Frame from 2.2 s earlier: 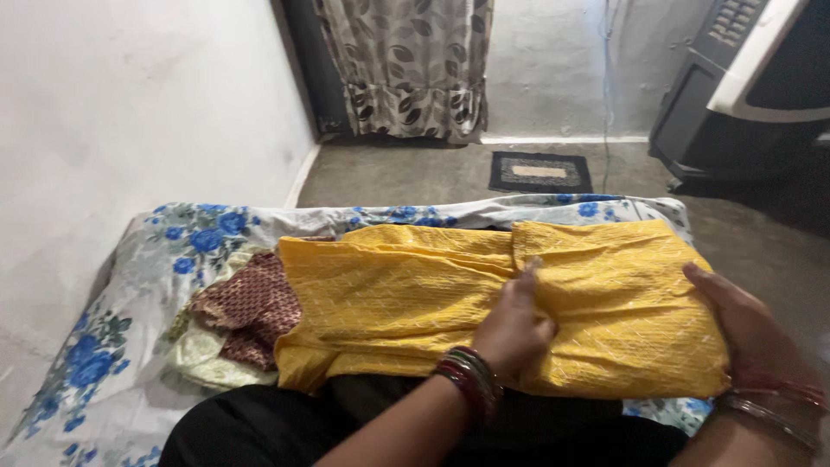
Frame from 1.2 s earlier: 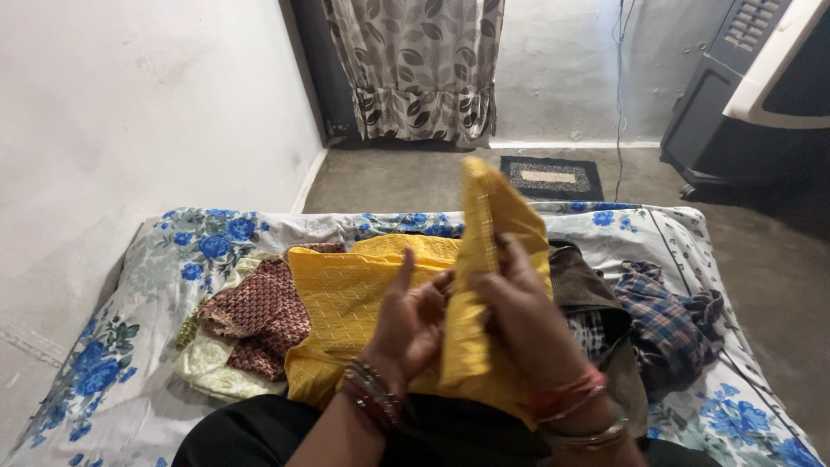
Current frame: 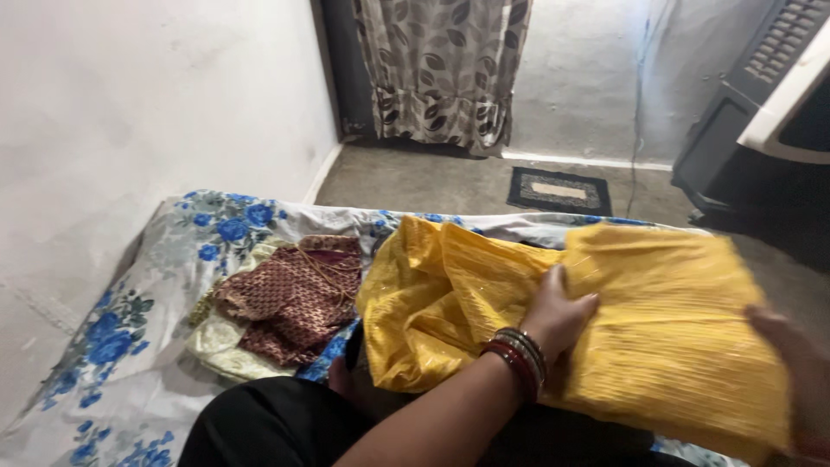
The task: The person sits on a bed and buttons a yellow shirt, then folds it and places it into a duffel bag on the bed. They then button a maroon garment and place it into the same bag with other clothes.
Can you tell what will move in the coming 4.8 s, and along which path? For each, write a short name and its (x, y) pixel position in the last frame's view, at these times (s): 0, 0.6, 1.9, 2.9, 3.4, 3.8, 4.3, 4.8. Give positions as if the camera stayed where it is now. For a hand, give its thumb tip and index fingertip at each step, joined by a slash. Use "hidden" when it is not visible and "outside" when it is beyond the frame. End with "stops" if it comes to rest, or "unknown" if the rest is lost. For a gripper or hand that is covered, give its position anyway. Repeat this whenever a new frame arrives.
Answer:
yellow button-up shirt: (558, 324) (555, 329) (416, 296) (422, 316) (423, 238) (482, 284) (465, 308) (470, 321)
left hand: (600, 297)/(580, 271) (609, 304)/(606, 264) (363, 254)/(382, 249) (443, 300)/(424, 255) (409, 233)/(379, 190) (417, 244)/(451, 239) (415, 245)/(443, 257) (405, 244)/(443, 252)
right hand: (723, 318)/(709, 332) (708, 323)/(694, 338) (354, 283)/(372, 246) (488, 287)/(483, 281) (458, 227)/(462, 203) (460, 346)/(421, 312) (476, 342)/(463, 305) (500, 275)/(504, 259)

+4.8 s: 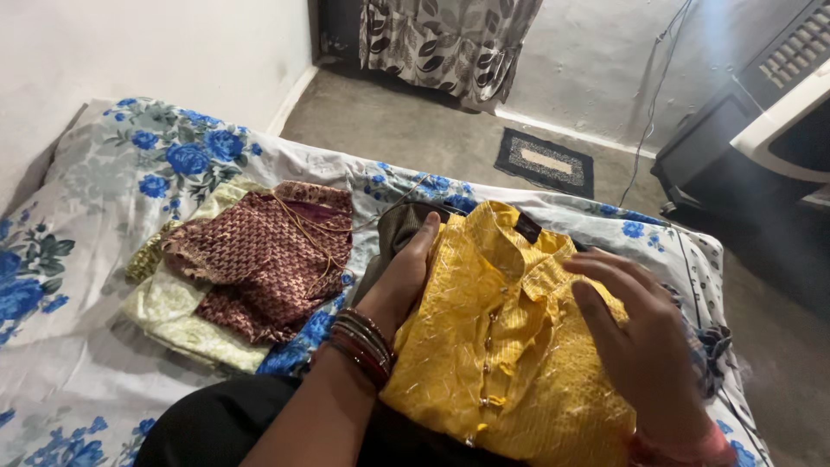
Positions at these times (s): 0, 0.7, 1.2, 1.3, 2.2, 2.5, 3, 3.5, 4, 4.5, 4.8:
yellow button-up shirt: (508, 331) (520, 336) (526, 342) (524, 340) (524, 329) (525, 334) (529, 339) stops
left hand: (434, 220)/(481, 238) (487, 269)/(480, 261) (487, 301)/(485, 287) (520, 321)/(512, 309) (504, 319)/(496, 296) (506, 314)/(498, 305) (522, 321)/(521, 322) (528, 319)/(525, 321) (523, 313)/(523, 315) (529, 323)/(522, 322) (526, 326)/(521, 317)
right hand: (577, 292)/(575, 266) (543, 246)/(557, 232) (532, 333)/(545, 333) (539, 325)/(549, 341) (509, 344)/(530, 343) (532, 340)/(529, 338) (556, 331)/(541, 328) (563, 333)/(549, 330) (556, 338)/(538, 325) (559, 334)/(548, 326) (547, 339)/(540, 329)

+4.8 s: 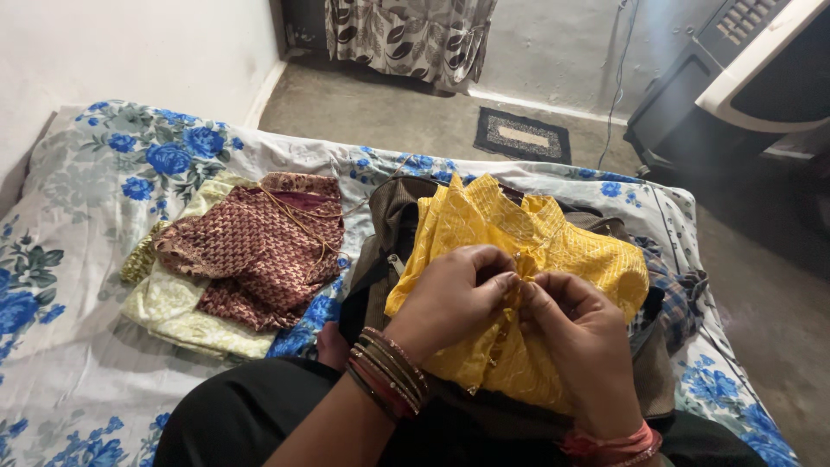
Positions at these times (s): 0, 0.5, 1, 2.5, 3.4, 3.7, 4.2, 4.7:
left hand: (512, 281)/(508, 275) (515, 279)/(515, 266) (518, 274)/(511, 273) (504, 265)/(510, 255) (538, 273)/(526, 261) (529, 270)/(524, 263) (522, 268)/(527, 263) (529, 274)/(530, 265)
right hand: (533, 293)/(526, 285) (542, 293)/(529, 285) (523, 291)/(530, 285) (575, 270)/(573, 268) (548, 277)/(546, 268) (545, 277)/(555, 270) (538, 279)/(545, 276) (546, 284)/(541, 278)

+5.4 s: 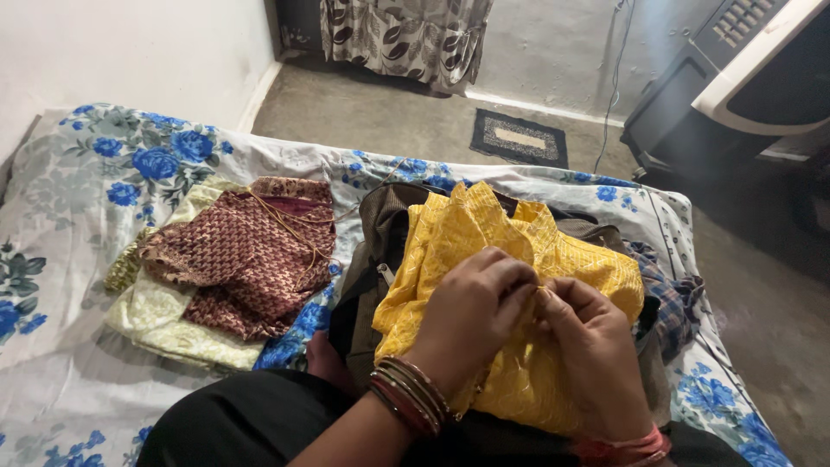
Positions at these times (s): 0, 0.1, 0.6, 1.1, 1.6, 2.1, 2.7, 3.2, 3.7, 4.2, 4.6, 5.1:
left hand: (530, 285)/(528, 276) (513, 269)/(513, 261) (516, 297)/(513, 289) (507, 297)/(515, 293) (506, 287)/(508, 282) (514, 288)/(514, 279) (511, 291)/(514, 283) (505, 278)/(504, 280) (506, 290)/(504, 279) (495, 270)/(499, 219) (476, 235)/(474, 219) (489, 259)/(488, 257)
right hand: (544, 294)/(533, 287) (548, 290)/(539, 286) (535, 294)/(531, 290) (526, 294)/(521, 292) (535, 293)/(529, 299) (532, 294)/(525, 287) (530, 298)/(522, 292) (517, 300)/(521, 291) (534, 289)/(520, 289) (568, 266)/(561, 237) (555, 233)/(571, 223) (480, 349)/(505, 320)

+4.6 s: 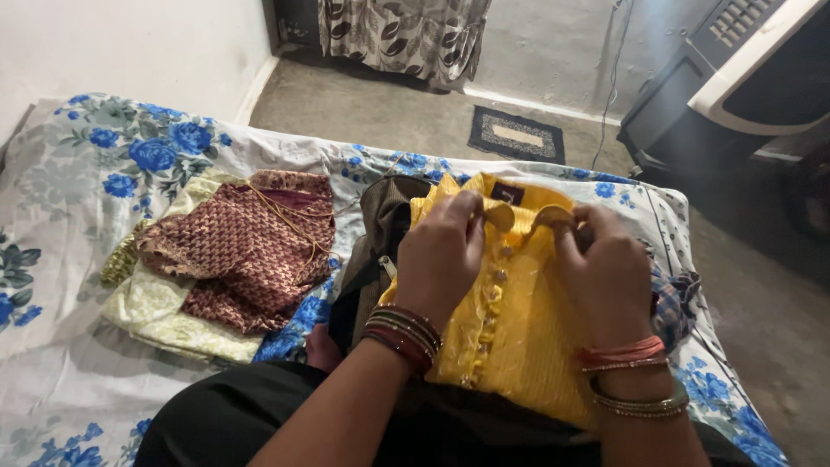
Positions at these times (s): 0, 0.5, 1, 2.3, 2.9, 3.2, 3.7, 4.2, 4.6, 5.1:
left hand: (478, 225)/(476, 209) (492, 248)/(490, 246) (478, 336)/(455, 303) (471, 307)/(461, 298) (471, 319)/(472, 312) (472, 323)/(466, 313) (487, 329)/(476, 319) (487, 330)/(487, 320) stops
right hand: (556, 223)/(571, 212) (482, 338)/(508, 309) (493, 328)/(505, 316) (487, 332)/(500, 321) (498, 326)/(508, 315) (494, 324)/(503, 312) (501, 324)/(496, 319) (504, 327)/(494, 320) (520, 322)/(501, 325) (503, 328)/(499, 324)

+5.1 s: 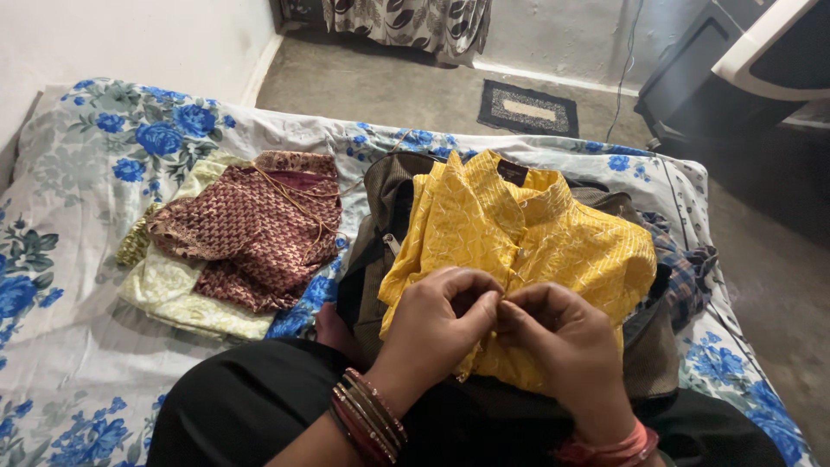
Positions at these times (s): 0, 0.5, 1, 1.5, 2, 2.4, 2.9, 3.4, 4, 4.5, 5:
left hand: (492, 305)/(491, 295) (490, 300)/(491, 283) (492, 302)/(491, 279) (492, 303)/(496, 273) (491, 307)/(493, 277) (466, 299)/(476, 284) (472, 314)/(470, 302) (474, 314)/(464, 293) (474, 316)/(476, 302) (487, 323)/(490, 307) (488, 323)/(491, 313)
right hand: (506, 308)/(503, 304) (507, 310)/(509, 297) (525, 298)/(506, 293) (514, 309)/(513, 292) (503, 308)/(509, 293) (524, 311)/(515, 298) (495, 327)/(506, 315) (503, 331)/(503, 328) (513, 320)/(502, 317) (515, 312)/(504, 317) (525, 317)/(507, 319)

